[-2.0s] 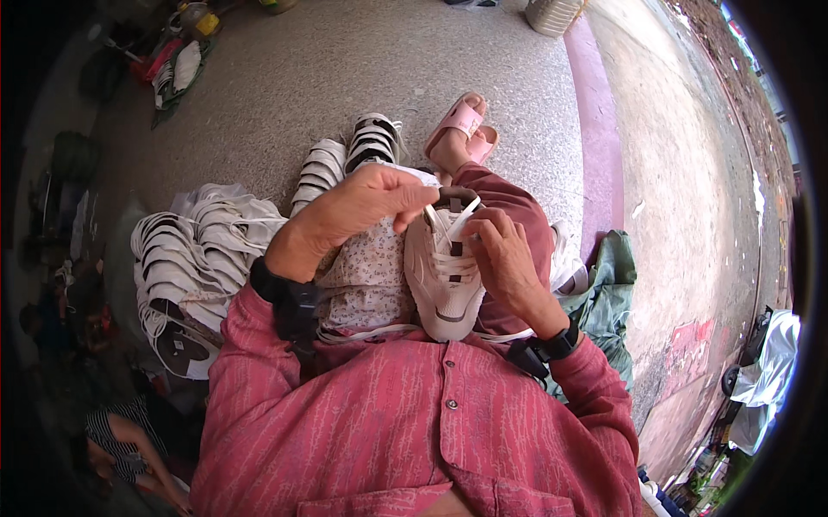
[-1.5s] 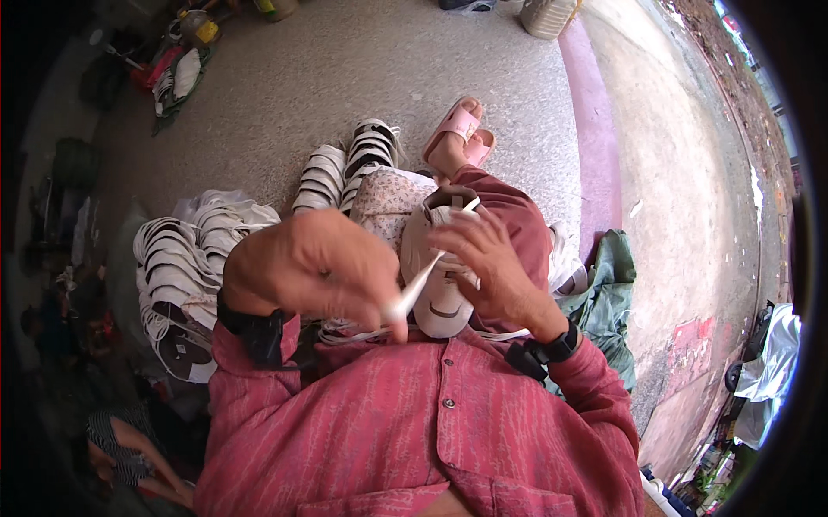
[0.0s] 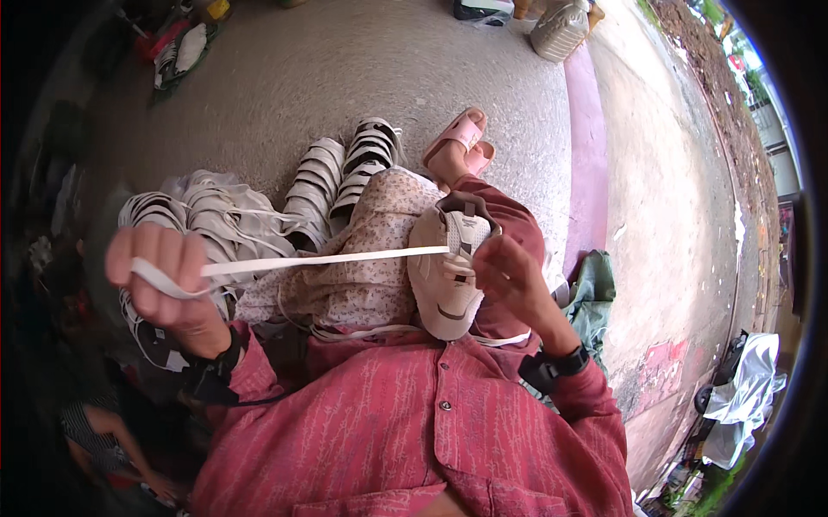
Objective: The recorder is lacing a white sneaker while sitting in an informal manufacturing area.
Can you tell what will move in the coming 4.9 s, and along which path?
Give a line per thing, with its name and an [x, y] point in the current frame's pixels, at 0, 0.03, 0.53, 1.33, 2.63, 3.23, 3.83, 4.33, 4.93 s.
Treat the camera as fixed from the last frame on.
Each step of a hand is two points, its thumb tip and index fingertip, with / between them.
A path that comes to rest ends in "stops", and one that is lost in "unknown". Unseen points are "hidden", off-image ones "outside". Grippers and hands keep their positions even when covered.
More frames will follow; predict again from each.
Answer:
white sneaker: [448, 269] [445, 269] [458, 310] [454, 272] [453, 275] [458, 272] [453, 273] [453, 269] [464, 270]
white shoelace: [317, 260] [311, 265] [351, 313] [451, 265] [449, 268] [450, 272] [455, 266] [490, 248] [491, 253]
left hand: [128, 298]/[115, 286] [114, 308]/[102, 295] [291, 423]/[336, 424] [445, 250]/[442, 245] [449, 253]/[446, 248] [438, 254]/[450, 204] [444, 250]/[455, 210] [456, 236]/[463, 215] [470, 241]/[483, 224]
right hand: [480, 263]/[476, 259] [482, 262]/[477, 260] [311, 238]/[293, 186] [465, 253]/[464, 230] [471, 264]/[466, 226] [484, 250]/[486, 212] [469, 256]/[473, 251] [620, 234]/[619, 231] [575, 238]/[577, 228]

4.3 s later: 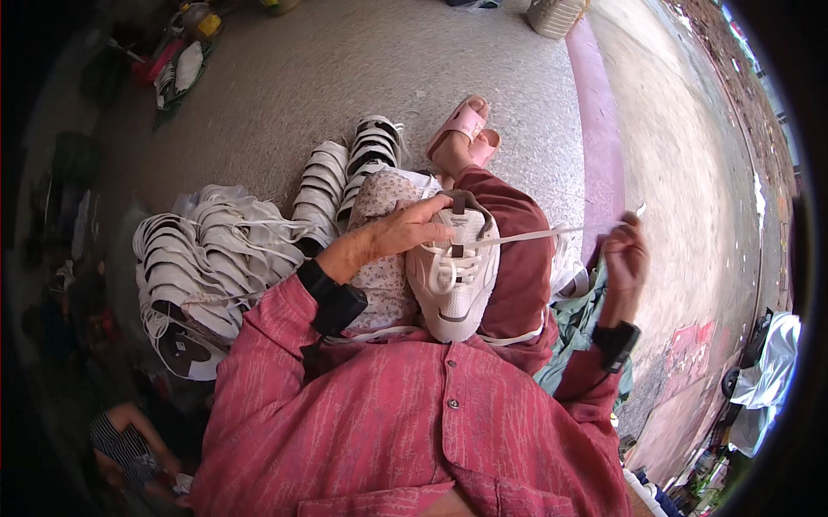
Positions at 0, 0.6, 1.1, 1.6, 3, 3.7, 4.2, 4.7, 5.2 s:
white shoelace: [498, 242] [499, 247] [485, 266] [498, 270] [491, 266] [487, 268] [486, 266] [415, 187] [459, 252]
left hand: [454, 234]/[463, 210] [467, 240]/[478, 221] [474, 250]/[476, 240] [477, 253]/[479, 243] [469, 252]/[472, 243] [473, 253]/[477, 244] [478, 249]/[478, 241] [302, 98]/[300, 95] [463, 235]/[469, 220]
right hand: [635, 221]/[633, 218] [587, 227]/[589, 216] [500, 260]/[494, 262] [502, 255]/[502, 247] [520, 382]/[532, 384] [496, 259]/[490, 227] [494, 245]/[495, 231] [498, 229]/[495, 225] [506, 234]/[493, 225]

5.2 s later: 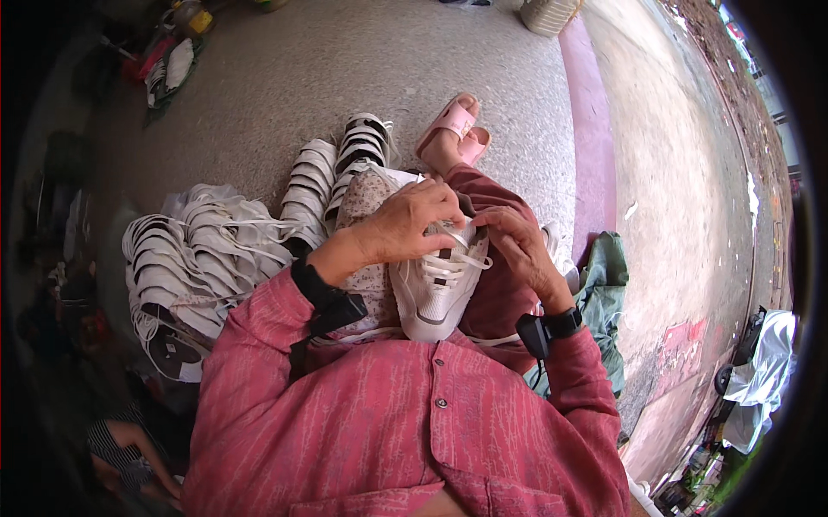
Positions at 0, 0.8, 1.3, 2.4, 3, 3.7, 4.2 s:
white shoelace: [446, 253] [442, 261] [446, 254] [457, 260] [429, 259] [436, 253] [408, 231]
left hand: [450, 236]/[456, 221] [393, 237]/[396, 232] [427, 219]/[426, 209] [422, 199]/[428, 202] [384, 227]/[403, 234] [431, 243]/[433, 241] [336, 183]/[345, 187]
right hand: [494, 235]/[481, 226] [476, 227]/[479, 226] [480, 230]/[482, 221] [552, 272]/[558, 238] [443, 248]/[444, 240] [441, 255]/[441, 244] [439, 255]/[440, 243]

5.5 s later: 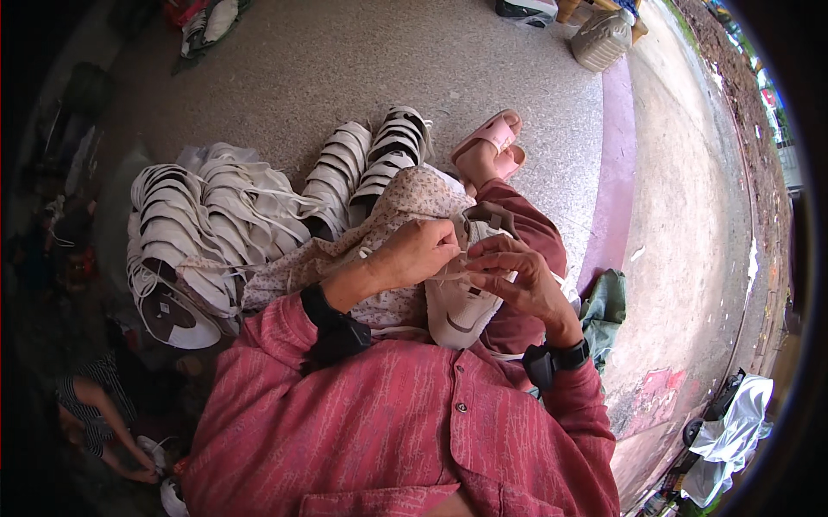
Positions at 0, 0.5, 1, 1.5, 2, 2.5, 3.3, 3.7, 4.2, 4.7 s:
white shoelace: [458, 269] [458, 270] [456, 270] [464, 267] [468, 271] [476, 249] [521, 239] [484, 275] [481, 276] [476, 273]
left hand: [453, 248]/[447, 248] [454, 245]/[447, 243] [459, 241]/[471, 218] [451, 259]/[460, 238] [458, 273]/[461, 247] [470, 272]/[460, 264] [468, 273]/[461, 266] [454, 289]/[446, 275] [453, 288]/[447, 269] [440, 299]/[438, 281]
right hand: [477, 283]/[470, 268] [475, 284]/[468, 269] [482, 278]/[475, 260] [473, 256]/[470, 245] [478, 242]/[479, 238] [518, 207]/[500, 217] [646, 209]/[644, 207] [514, 281]/[517, 266] [495, 304]/[505, 295] [493, 291]/[515, 297]

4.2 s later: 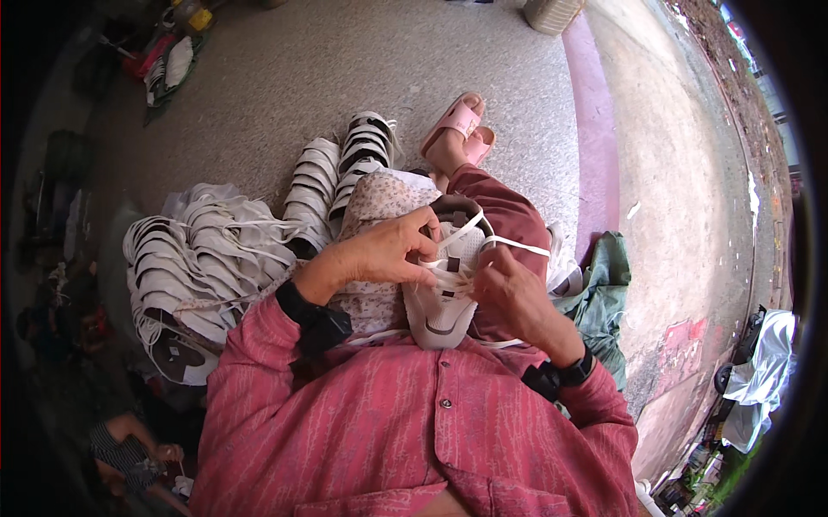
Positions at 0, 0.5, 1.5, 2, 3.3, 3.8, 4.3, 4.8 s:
white shoelace: [455, 269] [451, 267] [462, 256] [455, 261] [434, 244] [460, 241] [455, 245] [450, 258]
left hand: [429, 286]/[420, 268] [417, 300]/[412, 283] [457, 260]/[471, 225] [455, 238]/[459, 237] [447, 184]/[462, 205] [348, 211]/[366, 205] [281, 211]/[300, 204] [325, 218]/[344, 223]
right hand: [476, 295]/[484, 284] [474, 281]/[498, 284] [472, 181]/[465, 176] [476, 204]/[490, 224] [434, 308]/[420, 302] [568, 209]/[549, 208] [592, 221]/[575, 211] [503, 252]/[493, 268]

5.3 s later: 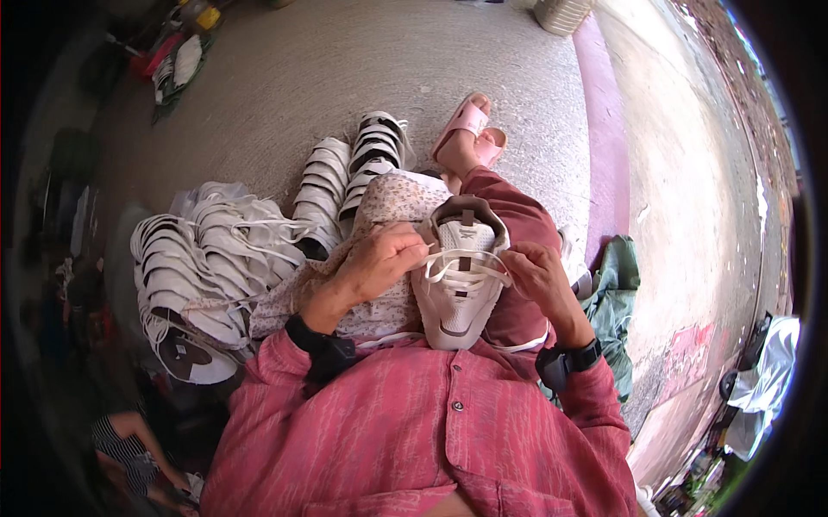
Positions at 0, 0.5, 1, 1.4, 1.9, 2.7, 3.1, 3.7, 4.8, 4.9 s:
left hand: [420, 249]/[413, 257] [442, 240]/[426, 244] [441, 252]/[449, 229] [438, 255]/[439, 236] [435, 251]/[432, 240] [441, 244]/[435, 243] [435, 268]/[431, 264] [429, 258]/[427, 246] [456, 253]/[452, 252] [482, 240]/[480, 236]
right hand: [507, 253]/[501, 268] [499, 248]/[502, 231] [504, 255]/[506, 246] [503, 238]/[504, 232] [471, 232]/[466, 229] [522, 192]/[509, 215] [518, 196]/[504, 217] [518, 196]/[504, 214] [517, 204]/[501, 222] [506, 238]/[498, 231]

